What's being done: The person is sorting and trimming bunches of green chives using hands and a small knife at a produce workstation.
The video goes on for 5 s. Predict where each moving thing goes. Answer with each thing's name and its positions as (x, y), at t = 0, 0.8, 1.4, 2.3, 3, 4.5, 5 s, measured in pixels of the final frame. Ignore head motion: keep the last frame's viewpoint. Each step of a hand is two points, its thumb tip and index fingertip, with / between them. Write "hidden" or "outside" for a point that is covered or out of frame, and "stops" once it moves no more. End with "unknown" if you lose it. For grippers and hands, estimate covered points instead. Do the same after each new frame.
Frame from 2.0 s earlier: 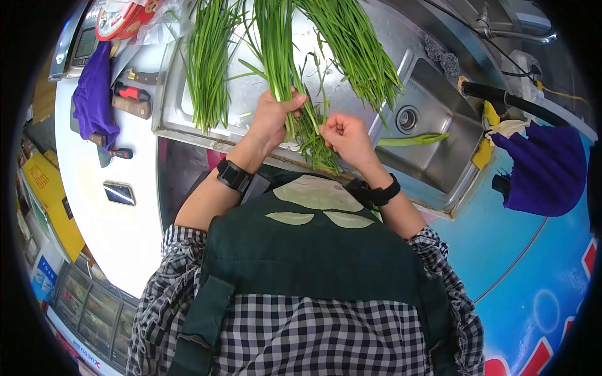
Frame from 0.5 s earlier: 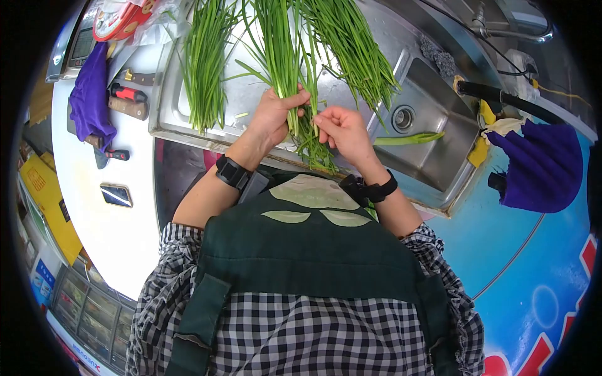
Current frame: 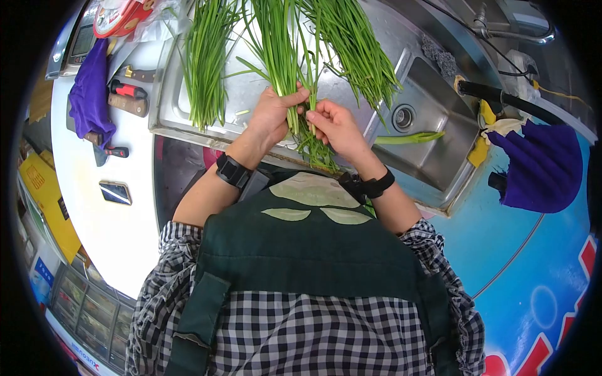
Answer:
bunch of green chives: (280, 52) (272, 53) (274, 54) (276, 53) (260, 56) (261, 60) (257, 68)
left hand: (307, 91)/(301, 88) (300, 89)/(294, 86) (301, 87)/(301, 83) (303, 90)/(297, 85) (292, 86)/(285, 82) (294, 88)/(285, 85) (283, 93)/(281, 92)
right hand: (310, 113)/(311, 120) (310, 118)/(310, 120) (310, 120)/(312, 121) (318, 102)/(319, 107) (325, 107)/(326, 114) (315, 115)/(317, 120) (343, 138)/(347, 136)

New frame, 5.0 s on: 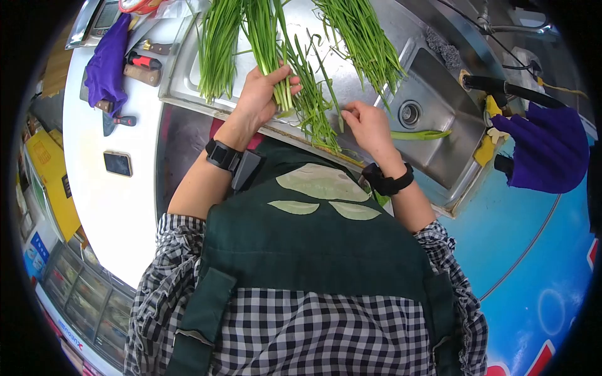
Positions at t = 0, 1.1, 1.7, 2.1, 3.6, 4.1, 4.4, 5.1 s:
bunch of green chives: (265, 39) (274, 29) (290, 25) (288, 29) (272, 35) (292, 34) (290, 36) (285, 38)
left hand: (288, 64)/(286, 63) (295, 69)/(299, 70) (315, 54)/(311, 53) (317, 54)/(307, 51) (289, 63)/(294, 57) (319, 67)/(314, 63) (311, 63)/(308, 63) (306, 76)/(302, 70)
right hand: (346, 116)/(350, 115) (327, 86)/(330, 89) (347, 65)/(347, 68) (325, 86)/(328, 90) (358, 73)/(367, 75) (319, 86)/(326, 84) (317, 77)/(323, 79) (323, 89)/(328, 92)

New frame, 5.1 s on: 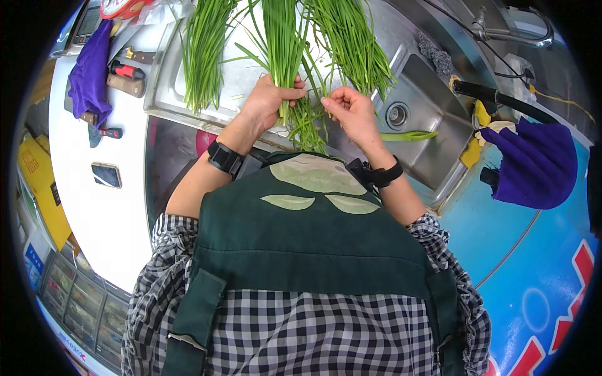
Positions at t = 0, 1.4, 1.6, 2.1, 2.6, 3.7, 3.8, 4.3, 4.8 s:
bunch of green chives: (283, 47) (281, 40) (281, 40) (289, 35) (292, 37) (284, 37) (285, 35) (290, 38) (279, 40)
left hand: (304, 88)/(300, 81) (303, 77)/(300, 73) (303, 77)/(303, 74) (315, 80)/(312, 76) (316, 81)/(310, 76) (307, 77)/(308, 69) (309, 80)/(309, 73) (312, 82)/(312, 78) (296, 73)/(302, 73)
right hand: (322, 103)/(327, 105) (366, 80)/(374, 80) (356, 80)/(358, 85) (341, 89)/(340, 93) (344, 105)/(350, 110) (335, 90)/(345, 97) (336, 87)/(343, 93) (308, 106)/(314, 107) (317, 124)/(320, 126)

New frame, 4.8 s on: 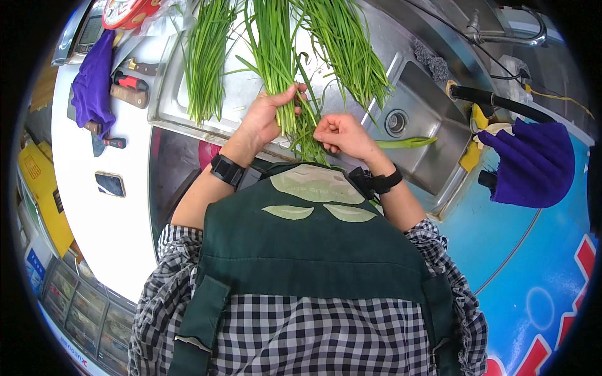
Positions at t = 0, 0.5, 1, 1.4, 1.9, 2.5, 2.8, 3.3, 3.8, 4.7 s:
left hand: (294, 85)/(300, 85) (295, 87)/(300, 86) (302, 88)/(306, 85) (307, 90)/(310, 89) (301, 91)/(309, 93) (286, 86)/(295, 92) (288, 87)/(298, 91) (296, 92)/(307, 92) (288, 99)/(294, 99) (277, 104)/(278, 109)
right hand: (316, 134)/(319, 136) (312, 111)/(313, 115) (335, 88)/(341, 87) (307, 113)/(311, 114) (308, 105)/(310, 110) (309, 98)/(306, 93) (313, 92)/(310, 90) (296, 112)/(302, 105) (325, 109)/(328, 102) (314, 90)/(314, 90)

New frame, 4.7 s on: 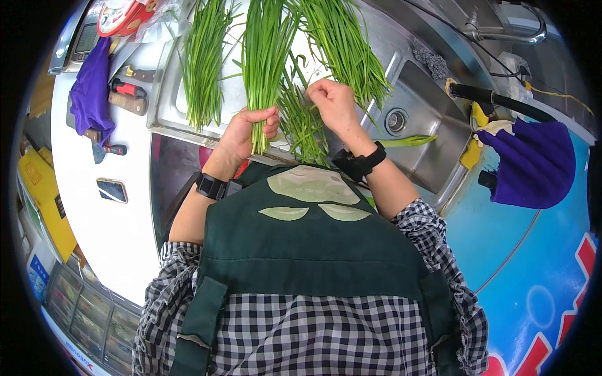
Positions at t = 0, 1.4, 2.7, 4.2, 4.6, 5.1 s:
bunch of green chives: (263, 64) (280, 57) (273, 60) (276, 57) (285, 59) (267, 55)
left hand: (273, 108)/(274, 113) (303, 89)/(302, 93) (299, 97)/(297, 97) (309, 100)/(305, 101) (312, 103)/(311, 99) (297, 90)/(294, 87)
right hand: (309, 93)/(310, 93) (308, 111)/(314, 113) (316, 130)/(325, 133) (319, 118)/(329, 122) (317, 118)/(327, 122) (332, 147)/(338, 145)

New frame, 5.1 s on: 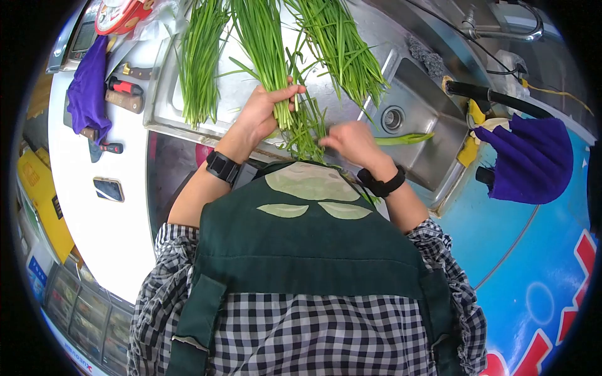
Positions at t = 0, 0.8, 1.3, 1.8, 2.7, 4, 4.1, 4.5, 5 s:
left hand: (296, 86)/(292, 83) (306, 90)/(305, 87) (298, 93)/(296, 85) (291, 88)/(291, 83) (300, 92)/(299, 88) (300, 90)/(298, 87) (300, 88)/(297, 86) (303, 88)/(303, 85) (291, 85)/(292, 81)
right hand: (330, 143)/(336, 141) (301, 121)/(314, 123) (314, 119)/(318, 122) (311, 122)/(317, 129) (303, 113)/(305, 120) (324, 102)/(326, 104) (317, 107)/(321, 108) (313, 107)/(318, 110) (312, 115)/(315, 121)

